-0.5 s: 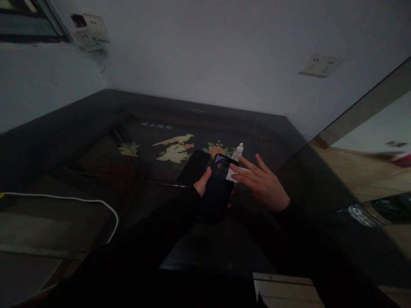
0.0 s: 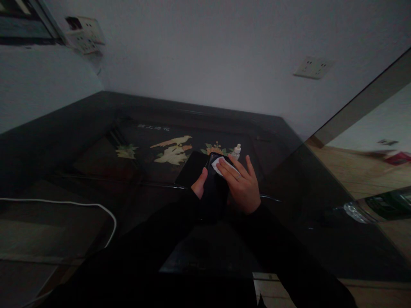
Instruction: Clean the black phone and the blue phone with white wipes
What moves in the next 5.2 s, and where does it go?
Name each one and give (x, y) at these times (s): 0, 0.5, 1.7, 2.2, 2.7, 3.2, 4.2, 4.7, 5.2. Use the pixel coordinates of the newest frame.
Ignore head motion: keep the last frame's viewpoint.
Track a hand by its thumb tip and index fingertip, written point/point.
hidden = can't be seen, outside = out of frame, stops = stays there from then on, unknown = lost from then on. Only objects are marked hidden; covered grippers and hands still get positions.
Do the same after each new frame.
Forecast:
dark blue phone with round camera module: (216, 187) (212, 184) (211, 182) (210, 182) (213, 184) (211, 183) (205, 179) (208, 183) (209, 184)
white wipe: (219, 166) (219, 186) (259, 164) (238, 176) (238, 175) (214, 184) (208, 216) (232, 188) (214, 192)
left hand: (206, 166)/(222, 164) (204, 182)/(210, 159) (192, 164)/(220, 163) (194, 164)/(215, 163) (198, 165)/(214, 162) unknown
right hand: (225, 176)/(215, 165) (220, 182)/(211, 180) (264, 165)/(256, 158) (243, 172)/(236, 169) (236, 179)/(232, 169) (221, 192)/(209, 180) (219, 229)/(208, 216) (241, 199)/(236, 184) (220, 206)/(210, 194)

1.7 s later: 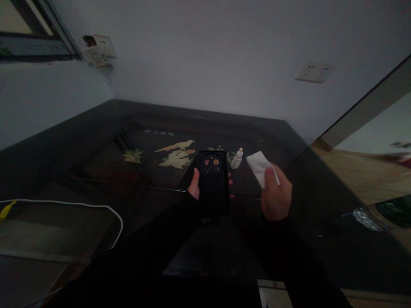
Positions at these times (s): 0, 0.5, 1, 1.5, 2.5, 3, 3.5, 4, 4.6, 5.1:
white wipe: (260, 168) (240, 179) (239, 179) (216, 188) (210, 219) (234, 191) (216, 196) (189, 188) (190, 213) (201, 203)
right hand: (265, 168)/(258, 162) (245, 176)/(238, 173) (238, 183)/(233, 173) (223, 195)/(211, 183) (221, 232)/(210, 219) (243, 203)/(237, 188) (222, 210)/(212, 197) (195, 210)/(185, 193) (199, 221)/(187, 207) (211, 215)/(200, 202)

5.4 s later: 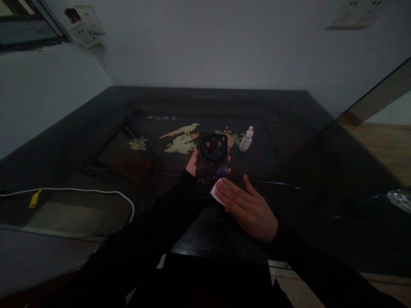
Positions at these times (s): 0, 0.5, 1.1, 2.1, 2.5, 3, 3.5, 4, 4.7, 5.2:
dark blue phone with round camera module: (212, 168) (211, 169) (216, 171) (218, 172) (212, 176) (211, 169) (209, 163) (210, 163) (213, 166) (219, 173)
white wipe: (218, 191) (204, 190) (248, 169) (223, 177) (206, 158) (205, 167) (198, 185) (225, 189) (206, 189) (231, 168)
left hand: (198, 148)/(222, 146) (197, 149)/(221, 149) (203, 151)/(224, 149) (205, 154)/(228, 155) (198, 155)/(211, 148) (193, 152)/(217, 150) (192, 146)/(216, 144) (190, 145)/(215, 140) (196, 149)/(222, 148) (203, 154)/(228, 153)
right hand: (226, 205)/(215, 192) (212, 202)/(200, 189) (250, 167)/(246, 160) (229, 188)/(215, 176) (210, 166)/(199, 150) (211, 175)/(199, 160) (206, 196)/(191, 182) (234, 199)/(221, 187) (213, 200)/(201, 188) (237, 177)/(227, 165)

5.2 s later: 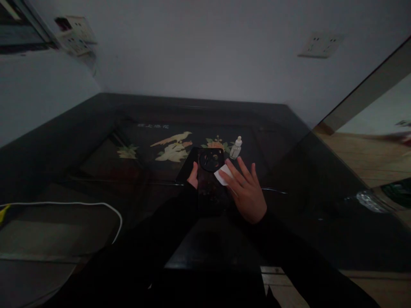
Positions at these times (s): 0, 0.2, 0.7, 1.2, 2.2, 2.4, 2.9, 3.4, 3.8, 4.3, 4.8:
dark blue phone with round camera module: (211, 181) (210, 179) (208, 178) (210, 179) (213, 184) (210, 181) (209, 183) (210, 188) (210, 187) (211, 186) (220, 180)
white wipe: (222, 175) (215, 178) (208, 181) (215, 177) (229, 164) (225, 172) (227, 172) (232, 171) (234, 170) (235, 169) (238, 161)
left hand: (195, 163)/(219, 161) (194, 162)/(217, 160) (193, 164)/(217, 159) (198, 160)/(218, 158) (210, 162)/(220, 160) (200, 160)/(217, 158) (202, 162)/(221, 166) (205, 163)/(225, 174) (206, 162)/(223, 170) (205, 164)/(226, 173) (211, 171)/(225, 167)
right hand: (228, 185)/(219, 173) (215, 188)/(209, 175) (209, 190)/(205, 176) (221, 184)/(213, 175) (230, 175)/(224, 162) (227, 182)/(220, 171) (232, 180)/(225, 170) (234, 179)/(227, 169) (236, 178)/(229, 168) (239, 175)/(231, 167) (246, 164)/(233, 161)

